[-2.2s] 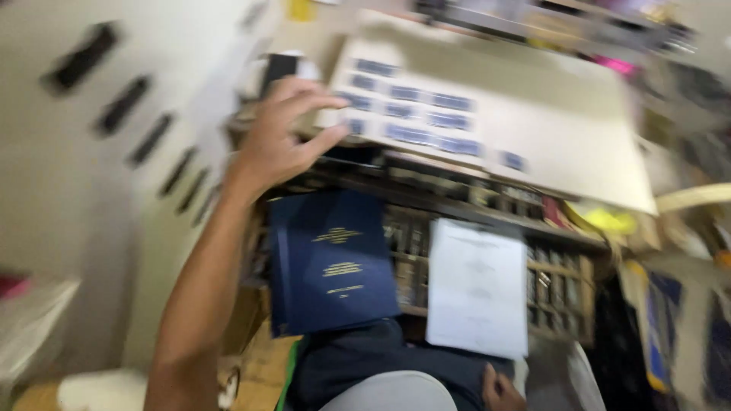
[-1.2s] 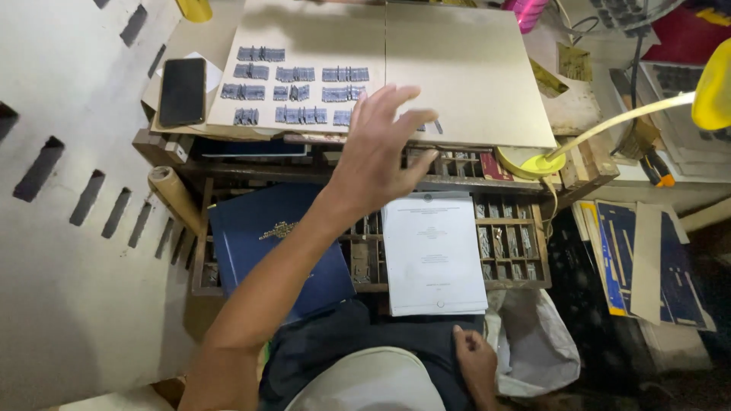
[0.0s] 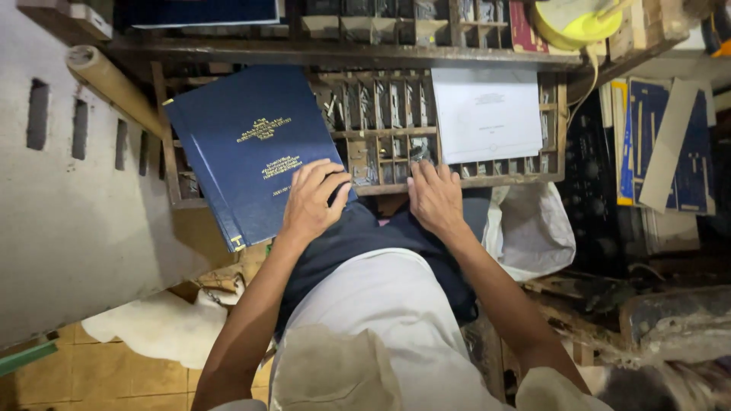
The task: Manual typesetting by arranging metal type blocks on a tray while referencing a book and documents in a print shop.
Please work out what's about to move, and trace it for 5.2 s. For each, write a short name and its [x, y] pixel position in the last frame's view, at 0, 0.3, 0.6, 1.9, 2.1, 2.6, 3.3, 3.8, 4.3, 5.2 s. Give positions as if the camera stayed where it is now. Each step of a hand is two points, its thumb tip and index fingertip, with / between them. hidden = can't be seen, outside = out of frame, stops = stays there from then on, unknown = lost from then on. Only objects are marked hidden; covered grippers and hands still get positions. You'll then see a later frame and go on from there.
right hand: [410, 180]/[414, 162] [407, 175]/[413, 169] [402, 165]/[414, 173] outside outside outside outside outside outside outside

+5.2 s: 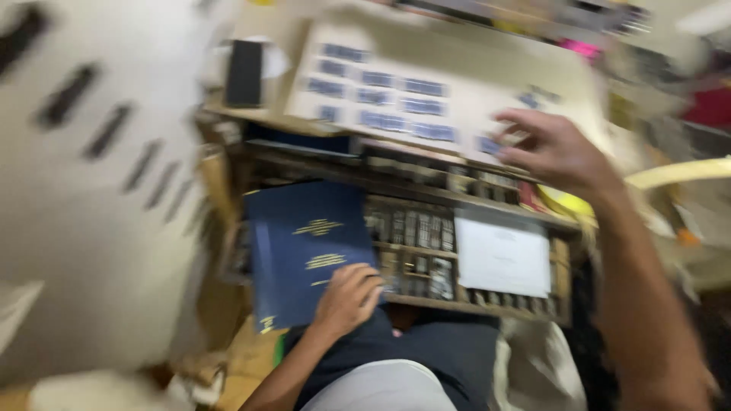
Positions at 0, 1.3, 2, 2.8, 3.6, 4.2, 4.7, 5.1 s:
thin metal type piece: hidden hidden hidden hidden [504, 222] [518, 154] stops
left hand: [377, 289]/[380, 283] [319, 137]/[322, 111] [323, 138]/[326, 116] [321, 128]/[322, 112] [502, 225]/[508, 211] [460, 209]/[465, 191] [466, 186]/[473, 162] [468, 189]/[477, 160]
right hand: [499, 159]/[492, 123] [528, 155]/[522, 134] [530, 153]/[523, 138] [527, 153]/[523, 141] [513, 215]/[515, 207] [559, 123]/[555, 114] [535, 153]/[529, 148] [505, 153]/[508, 151]

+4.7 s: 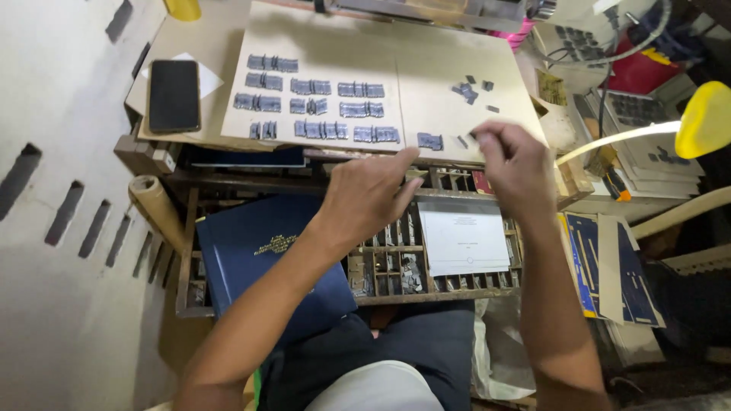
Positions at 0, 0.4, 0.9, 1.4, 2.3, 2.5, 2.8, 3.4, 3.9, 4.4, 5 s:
left hand: [414, 180]/[416, 157] [416, 183]/[420, 154] [377, 220]/[378, 189] [355, 223]/[352, 190] [263, 143]/[258, 123] [266, 133]/[276, 117] [230, 130]/[244, 120] [276, 151]/[272, 125] [272, 149]/[268, 128] [273, 148]/[268, 129] [331, 150]/[324, 136]
right hand: [476, 140]/[470, 136] [448, 143]/[450, 141] [463, 144]/[464, 137] [454, 142]/[461, 128] [461, 146]/[463, 132] [462, 147]/[464, 133] [465, 148]/[466, 138] [465, 147]/[466, 138] [464, 146]/[466, 138] [491, 145]/[488, 136] [498, 153]/[497, 146]

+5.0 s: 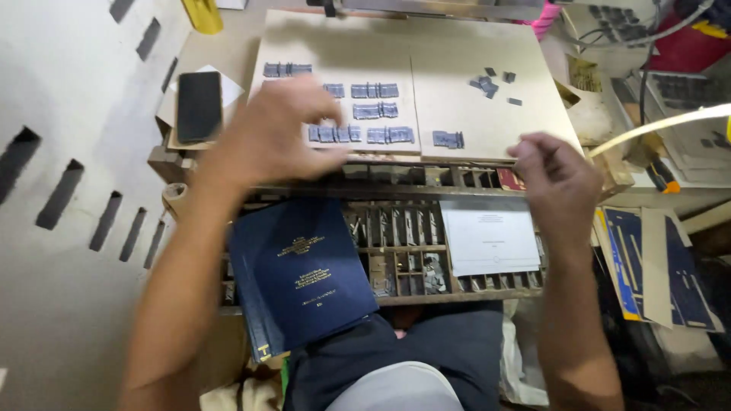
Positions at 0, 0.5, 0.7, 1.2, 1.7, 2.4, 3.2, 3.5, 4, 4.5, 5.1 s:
small flat metal spacer: [514, 102] [514, 102] [514, 102] [486, 124] [468, 141] [470, 143] [470, 143] [470, 143] hidden hidden hidden
thin metal type piece: hidden hidden hidden [395, 247] [399, 231] [462, 223] [500, 135] [499, 135] [498, 136] [498, 136] hidden
left hand: [344, 155]/[336, 141] [463, 229]/[460, 220] [454, 235]/[452, 221] [400, 257]/[397, 243] [399, 236]/[395, 221] [458, 230]/[454, 223] [445, 174]/[446, 140] [443, 179]/[444, 150] [442, 182]/[446, 147] [439, 185]/[444, 144] [442, 160]/[445, 140]
right hand: [519, 150]/[517, 142] [477, 213]/[478, 211] [547, 117]/[545, 122] [486, 130]/[482, 126] [468, 139]/[462, 140] [466, 232]/[460, 222] [505, 140]/[507, 135] [483, 153]/[477, 145] [489, 147]/[478, 129] [502, 139]/[503, 126] [486, 143]/[479, 111]

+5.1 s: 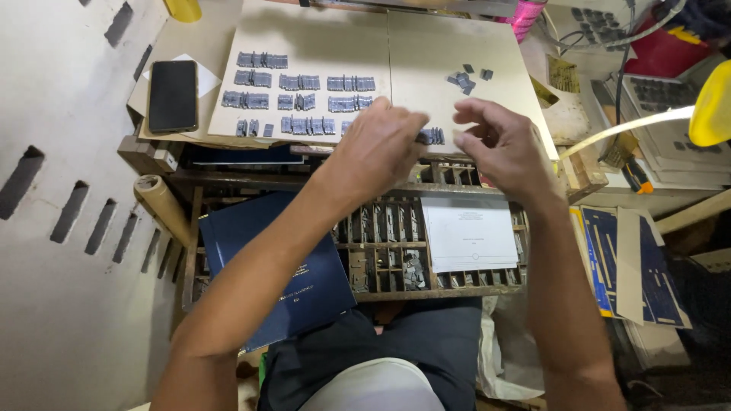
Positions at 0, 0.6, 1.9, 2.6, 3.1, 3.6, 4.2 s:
left hand: [414, 155]/[418, 134] [418, 140]/[428, 105] [295, 279]/[293, 263] [298, 276]/[297, 258] stops
right hand: [457, 138]/[449, 106] [435, 145]/[430, 89] [454, 302]/[452, 299] [466, 299]/[465, 295] [462, 271]/[459, 270] [458, 268]/[454, 262] [454, 271]/[452, 267]

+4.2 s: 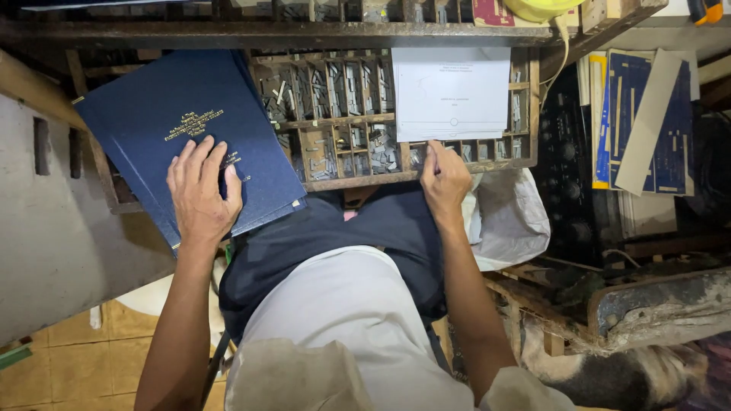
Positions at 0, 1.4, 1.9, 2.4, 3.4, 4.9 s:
left hand: [231, 166]/[224, 146] [230, 167]/[224, 147] [230, 167]/[224, 147] [230, 166]/[224, 146] [226, 171]/[218, 146] [185, 126]/[180, 103]
right hand: [431, 150]/[429, 144] [431, 166]/[430, 159] [431, 166]/[430, 158] [431, 166]/[431, 158] [431, 171]/[430, 161] [412, 148]/[416, 131]

